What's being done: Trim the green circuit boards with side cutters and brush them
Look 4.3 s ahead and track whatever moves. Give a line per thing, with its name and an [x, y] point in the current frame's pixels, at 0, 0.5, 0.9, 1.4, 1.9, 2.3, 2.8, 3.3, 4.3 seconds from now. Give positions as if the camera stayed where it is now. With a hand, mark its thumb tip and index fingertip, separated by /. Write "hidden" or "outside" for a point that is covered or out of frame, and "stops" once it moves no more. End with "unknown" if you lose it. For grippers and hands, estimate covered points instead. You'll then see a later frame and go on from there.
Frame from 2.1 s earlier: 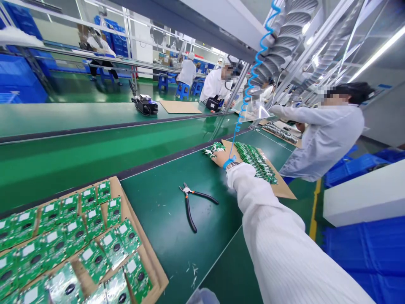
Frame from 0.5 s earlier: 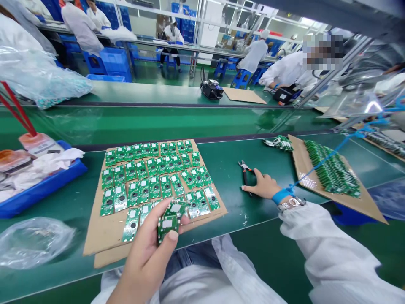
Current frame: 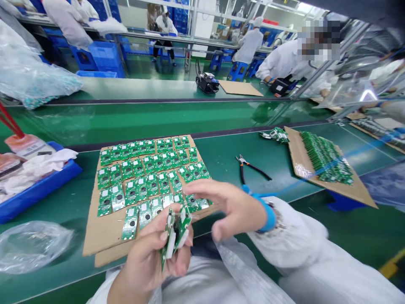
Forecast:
black and orange side cutters: [247, 166] [247, 166] [247, 166] [247, 166] [247, 166] [247, 167] [229, 224] [120, 241] [72, 232]
pair of green circuit boards: [176, 234] [163, 231] [167, 214] [160, 209] [144, 216] [139, 217] [106, 234] [23, 296] outside
left hand: [170, 235]/[182, 214] [159, 221]/[182, 230] [161, 219]/[175, 225] [162, 215]/[166, 200] [147, 225]/[154, 215] [142, 224]/[144, 214] [104, 244]/[119, 234] outside/[41, 288] outside/[19, 278]
right hand: [216, 231]/[190, 188] [173, 238]/[166, 217] [167, 208]/[162, 194] [159, 193]/[155, 194] [241, 179]/[255, 166] [244, 174]/[249, 172] [243, 263]/[215, 235] [132, 237]/[110, 213] [74, 225]/[73, 211]

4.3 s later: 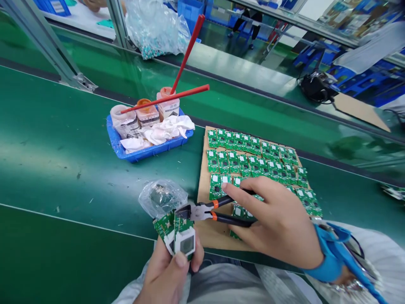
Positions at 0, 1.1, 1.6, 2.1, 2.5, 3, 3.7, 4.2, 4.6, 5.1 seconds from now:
black and orange side cutters: [220, 211] [220, 200] [224, 198] [220, 201] [217, 201] [215, 204] [212, 197] [356, 227] outside outside
pair of green circuit boards: [177, 232] [195, 248] [199, 245] [201, 245] [202, 241] [203, 243] [194, 246] [220, 243] [235, 241] [230, 216]
left hand: [184, 249]/[194, 239] [193, 258]/[205, 257] [204, 258]/[212, 251] [206, 261]/[214, 251] [209, 254]/[217, 253] [209, 253]/[216, 258] [193, 237]/[203, 252] unknown
right hand: [232, 208]/[223, 190] [225, 206]/[213, 174] [231, 201]/[216, 171] [228, 201]/[215, 174] [228, 201]/[212, 178] [231, 203]/[214, 185] [221, 197]/[213, 188] unknown

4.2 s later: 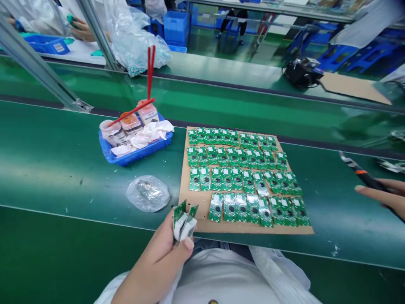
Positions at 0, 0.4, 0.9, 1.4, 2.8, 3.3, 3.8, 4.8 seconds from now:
black and orange side cutters: [280, 189] [371, 194] [364, 192] [363, 192] [348, 196] stops
pair of green circuit boards: [182, 218] [199, 218] [207, 203] [207, 201] [198, 207] [193, 208] stops
red-handled brush: [131, 112] [131, 112] [131, 112] [131, 112] [131, 112] [131, 112] [98, 92] [86, 64]

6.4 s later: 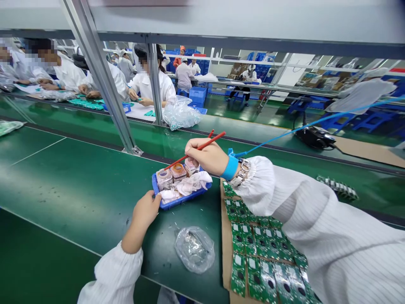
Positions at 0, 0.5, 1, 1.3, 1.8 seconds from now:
red-handled brush: [194, 151] [361, 221] outside outside outside
left hand: [162, 196]/[157, 197] [172, 215]/[163, 203] [251, 288]/[251, 263] [253, 287]/[252, 261] [260, 290]/[256, 268]
right hand: [186, 152]/[190, 159] [343, 203]/[339, 215] outside outside outside

